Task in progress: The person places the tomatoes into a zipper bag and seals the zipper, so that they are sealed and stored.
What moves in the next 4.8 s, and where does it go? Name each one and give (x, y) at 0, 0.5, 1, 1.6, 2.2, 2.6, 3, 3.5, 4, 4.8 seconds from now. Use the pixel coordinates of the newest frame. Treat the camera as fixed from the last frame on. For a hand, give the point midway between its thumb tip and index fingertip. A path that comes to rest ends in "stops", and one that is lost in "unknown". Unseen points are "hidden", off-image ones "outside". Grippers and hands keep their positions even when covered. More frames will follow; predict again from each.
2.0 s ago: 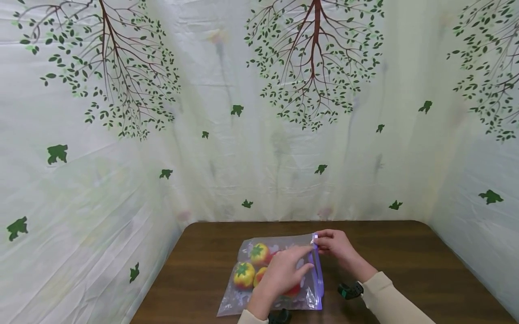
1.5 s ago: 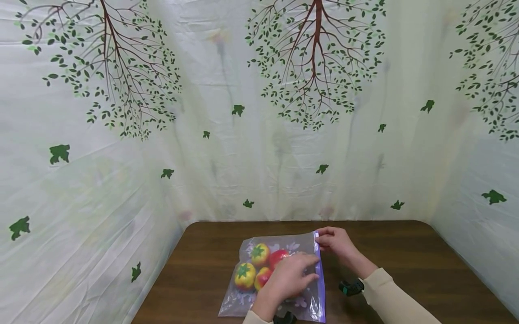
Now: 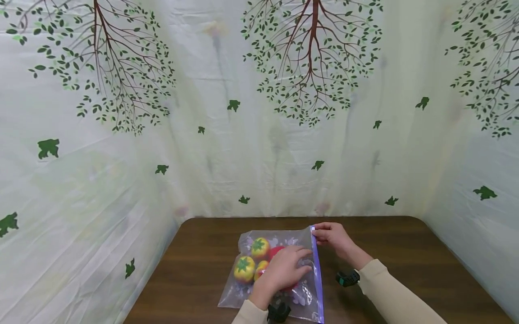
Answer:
left hand: (304, 259) (294, 225) (299, 227) (299, 228) (296, 231) (293, 229) (292, 228) stops
right hand: (304, 230) (304, 228) (302, 227) (301, 228) (299, 232) (297, 237) (298, 240) (297, 244) (297, 251) (297, 257)

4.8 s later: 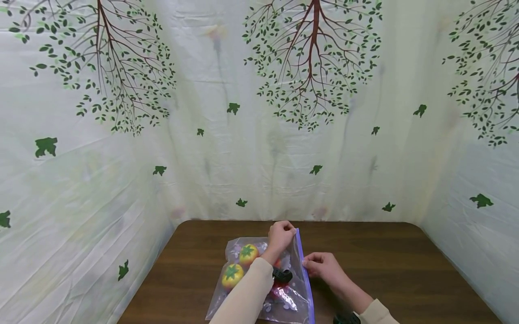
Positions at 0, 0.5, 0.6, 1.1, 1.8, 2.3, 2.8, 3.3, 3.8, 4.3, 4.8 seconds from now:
right hand: (295, 261) (296, 266) (296, 268) (296, 274) (297, 279) (298, 283) (299, 287) (300, 291) (303, 295) (305, 307) (307, 311)

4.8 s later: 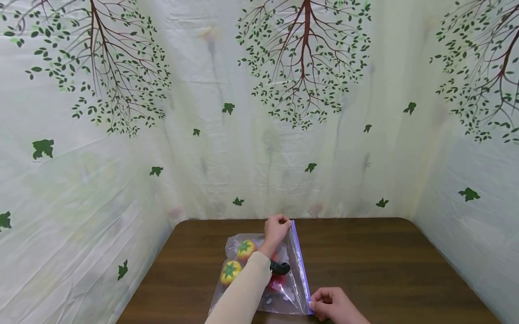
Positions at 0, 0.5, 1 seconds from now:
left hand: (283, 222) (287, 222) (296, 216)
right hand: (302, 305) (306, 301) (310, 291)

